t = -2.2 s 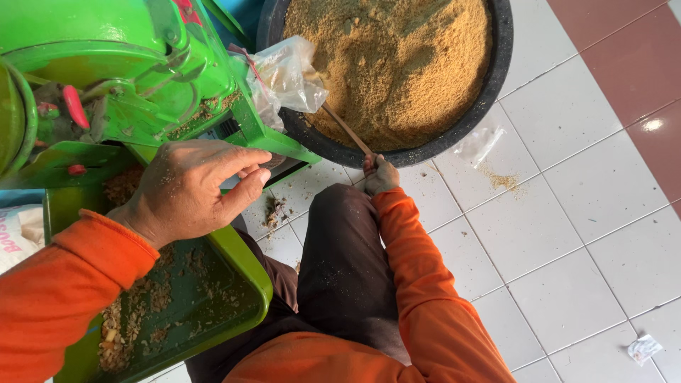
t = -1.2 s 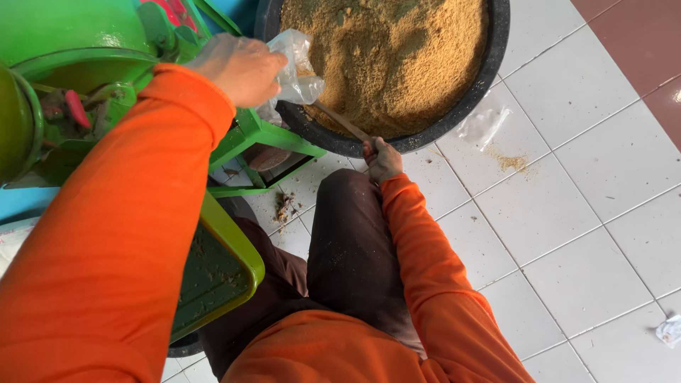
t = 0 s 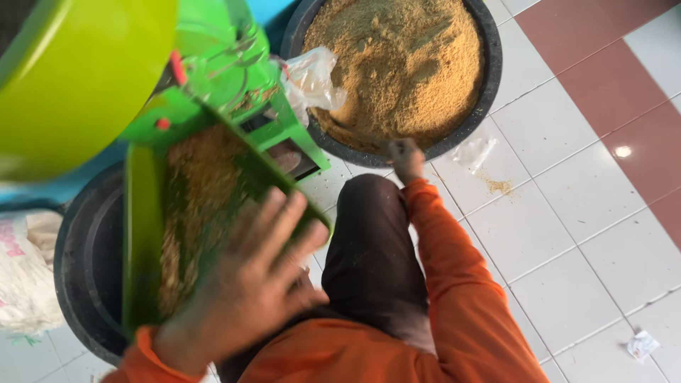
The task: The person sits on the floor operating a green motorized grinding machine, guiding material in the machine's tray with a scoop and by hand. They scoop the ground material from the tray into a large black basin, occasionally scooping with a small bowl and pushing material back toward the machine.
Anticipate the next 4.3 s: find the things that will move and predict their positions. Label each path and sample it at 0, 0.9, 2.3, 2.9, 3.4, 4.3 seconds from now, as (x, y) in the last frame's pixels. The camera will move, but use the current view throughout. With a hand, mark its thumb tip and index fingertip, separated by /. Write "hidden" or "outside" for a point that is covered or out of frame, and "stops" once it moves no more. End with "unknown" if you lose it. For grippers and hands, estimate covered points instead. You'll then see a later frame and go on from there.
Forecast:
wooden spatula: (367, 143) (401, 79) (366, 104) (378, 107) (387, 109) (419, 73)
clear plastic bag: (310, 82) (310, 82) (331, 59) (315, 79) stops
left hand: (323, 294)/(316, 229) (351, 277)/(351, 208) (368, 71)/(362, 69) (417, 144)/(410, 146) (402, 103)/(408, 108) (433, 106)/(430, 112)
right hand: (389, 139)/(392, 139) (412, 106)/(409, 82) (377, 110)/(368, 86) (403, 142)/(403, 137) (402, 113)/(399, 101) (433, 130)/(430, 117)

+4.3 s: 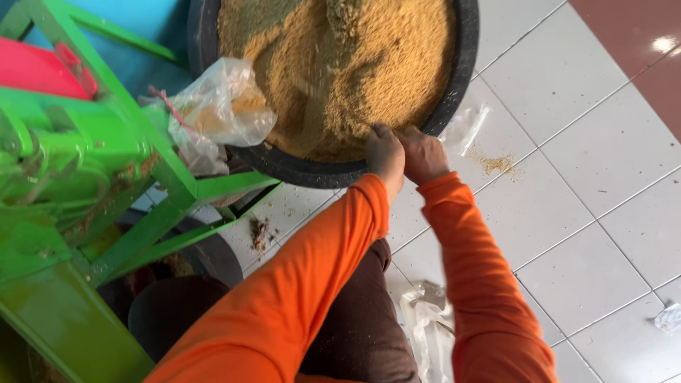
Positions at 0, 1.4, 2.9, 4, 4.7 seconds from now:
wooden spatula: (356, 69) (373, 43) (275, 177) outside outside
left hand: (382, 114)/(383, 115) (378, 61)/(393, 83) outside (51, 370)/(54, 375) outside
right hand: (387, 144)/(381, 127) (395, 78)/(398, 52) (402, 263)/(391, 256) outside outside

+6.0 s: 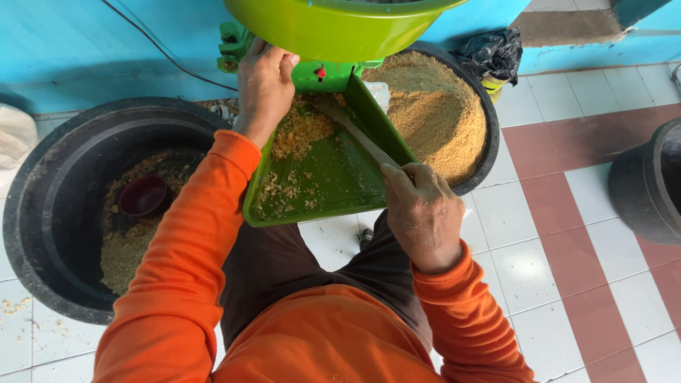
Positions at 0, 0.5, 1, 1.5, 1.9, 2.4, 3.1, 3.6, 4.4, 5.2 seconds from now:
wooden spatula: (367, 144) (385, 171) (362, 161) (393, 162) (380, 146) (425, 143) (371, 137) (365, 149) (353, 135) (358, 159)
left hand: (291, 53)/(294, 43) (304, 99)/(288, 105) (267, 217)/(254, 207) (301, 116)/(291, 122) (280, 179)/(274, 180) (308, 160)/(305, 153) (309, 190)/(311, 176) (313, 193)/(313, 176) (319, 196)/(319, 177) (320, 195)/(320, 172)
right hand: (390, 178)/(388, 165) (428, 221)/(429, 206) (390, 196)/(389, 187) (437, 208)/(438, 197) (407, 176)/(408, 166) (494, 194)/(501, 179) (391, 172)/(391, 162) (395, 185)/(394, 171) (368, 166)/(370, 155) (395, 206)/(399, 195)

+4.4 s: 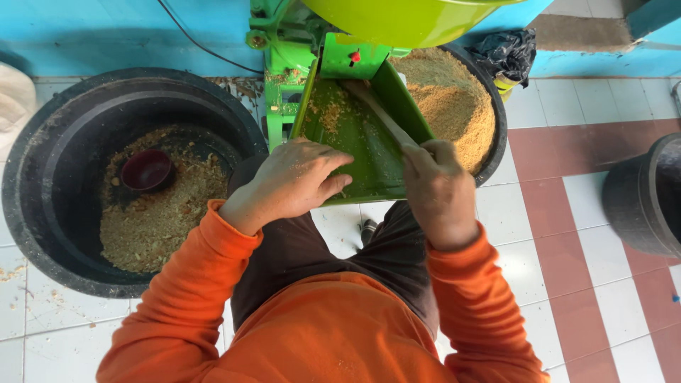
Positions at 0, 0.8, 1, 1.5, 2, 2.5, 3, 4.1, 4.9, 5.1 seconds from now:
wooden spatula: (389, 123) (396, 148) (392, 147) (384, 132) (381, 130) (394, 128) (394, 144) (385, 137) (428, 176) (400, 170)
left hand: (348, 183)/(347, 163) (349, 182)/(350, 159) (348, 182)/(350, 158) (355, 185)/(354, 163) (356, 187)/(354, 164) (357, 187)/(353, 163) (360, 186)/(354, 163) (359, 186)/(353, 162) (355, 182)/(336, 183) (353, 178)/(327, 186)
right hand: (402, 156)/(405, 145) (429, 198)/(435, 187) (407, 203)/(428, 197) (379, 179)/(397, 170) (381, 182)/(394, 172) (400, 168)/(405, 160) (404, 204)/(420, 206) (398, 183)/(412, 184) (462, 226)/(490, 238) (428, 214)/(446, 219)

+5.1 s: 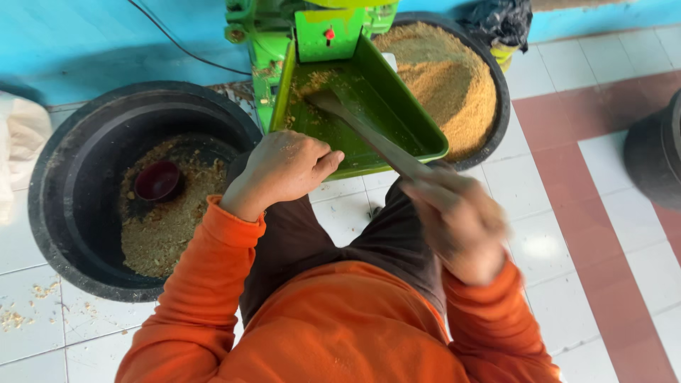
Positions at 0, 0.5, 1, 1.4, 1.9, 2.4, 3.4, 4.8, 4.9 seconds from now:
wooden spatula: (375, 139) (360, 124) (425, 99) (366, 111) (311, 129) (308, 59) hidden hidden hidden
small dark red bowl: (158, 181) (158, 181) (158, 181) (158, 181) (158, 181) (156, 182) (154, 184) (138, 173) (148, 181)
left hand: (339, 158)/(315, 169) (340, 158)/(333, 151) (331, 139)/(324, 139) (330, 132)/(311, 149) (201, 164)/(203, 169) (80, 235)/(91, 228) (150, 202)/(139, 204) (157, 202)/(149, 205) (169, 202)/(162, 207)
right hand: (409, 181)/(424, 182) (400, 167)/(407, 164) (547, 140)/(571, 132) (458, 145)/(467, 148) (377, 142)/(373, 116) (374, 27)/(372, 11) (179, 176)/(186, 167) (179, 185)/(149, 165) (182, 188)/(154, 169)

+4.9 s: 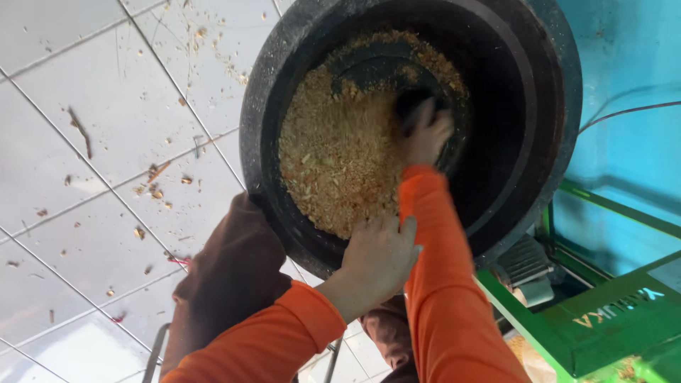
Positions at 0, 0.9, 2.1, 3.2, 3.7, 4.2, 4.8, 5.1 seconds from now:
small dark red bowl: (415, 111) (378, 170) (396, 210) (449, 265) (441, 300) (464, 315) outside outside
left hand: (420, 251)/(406, 226) (400, 256)/(396, 224) (388, 206)/(379, 180) (467, 267)/(472, 199) (534, 300)/(526, 208) (504, 227)/(504, 158) (479, 334)/(477, 278) outside
right hand: (399, 132)/(427, 96) (384, 185)/(385, 155) (410, 215)/(412, 185) (466, 276)/(451, 233) (470, 302)/(458, 250) (489, 324)/(471, 270) outside outside

